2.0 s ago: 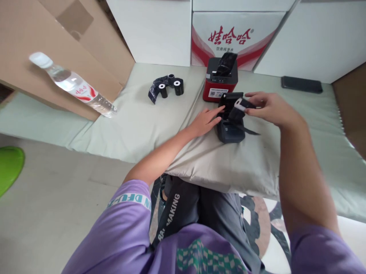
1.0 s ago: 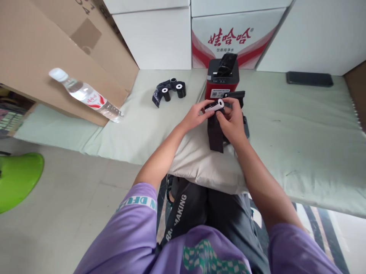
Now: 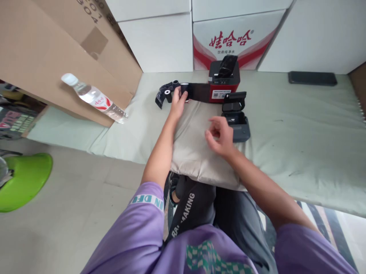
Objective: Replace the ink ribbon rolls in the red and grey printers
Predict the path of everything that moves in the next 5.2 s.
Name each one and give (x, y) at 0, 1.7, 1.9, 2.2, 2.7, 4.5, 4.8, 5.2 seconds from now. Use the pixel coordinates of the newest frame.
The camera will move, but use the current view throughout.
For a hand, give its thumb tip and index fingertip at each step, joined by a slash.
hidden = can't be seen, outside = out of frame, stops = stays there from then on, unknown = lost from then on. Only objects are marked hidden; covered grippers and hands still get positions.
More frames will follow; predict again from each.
black ink ribbon roll: (183, 91) (174, 100) (174, 101) (172, 102) stops
black ink ribbon roll: (168, 94) (168, 94) (168, 94) (168, 94) (165, 90) (226, 102) (226, 101) (238, 108)
left hand: (186, 91)/(187, 87) (181, 100)/(174, 102) (182, 103)/(174, 102) (181, 99)/(172, 100) (170, 95)/(166, 92) (238, 109)/(229, 97) (237, 111)/(229, 92) (241, 109)/(234, 100)

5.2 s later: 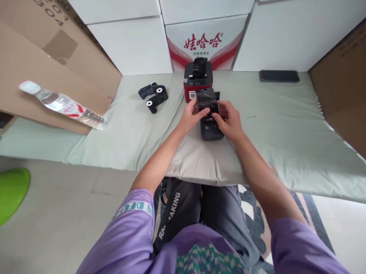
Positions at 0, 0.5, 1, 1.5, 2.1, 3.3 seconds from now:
black ink ribbon roll: (207, 107) (207, 110) (210, 115) (211, 116) (212, 117) hidden
left hand: (210, 108)/(207, 99) (209, 106)/(205, 106) (212, 113)/(207, 113) (209, 116)/(210, 114) (205, 110)/(207, 117) (211, 120)/(212, 110)
right hand: (211, 114)/(212, 105) (208, 116)/(211, 108) (215, 120)/(217, 112) (214, 119)/(215, 116) (225, 100)/(220, 96) (212, 116)/(213, 110)

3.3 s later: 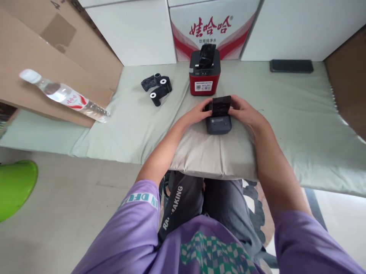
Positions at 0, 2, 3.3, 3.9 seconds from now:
grey portable printer: (218, 119) (237, 79) stops
red printer with black lid: (205, 73) (206, 71) (211, 102) (211, 103)
left hand: (218, 112)/(219, 102) (191, 70)/(199, 72) (194, 86)/(198, 79) (197, 99)/(199, 83)
right hand: (220, 108)/(221, 102) (201, 84)/(217, 64) (214, 118)/(226, 99) (233, 107)/(232, 91)

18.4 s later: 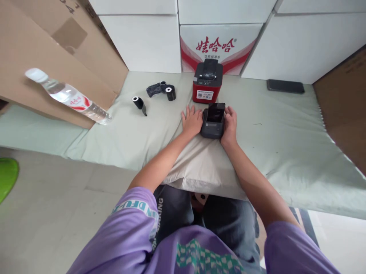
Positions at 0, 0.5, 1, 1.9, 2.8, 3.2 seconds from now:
left hand: (200, 112)/(200, 109) (201, 115)/(203, 110) (201, 117)/(204, 111) (200, 105)/(210, 111) (205, 124)/(211, 118) (206, 121)/(210, 118)
right hand: (228, 114)/(227, 107) (231, 112)/(229, 108) (231, 112)/(227, 109) (242, 108)/(237, 108) (235, 107)/(231, 109) (234, 107)/(231, 108)

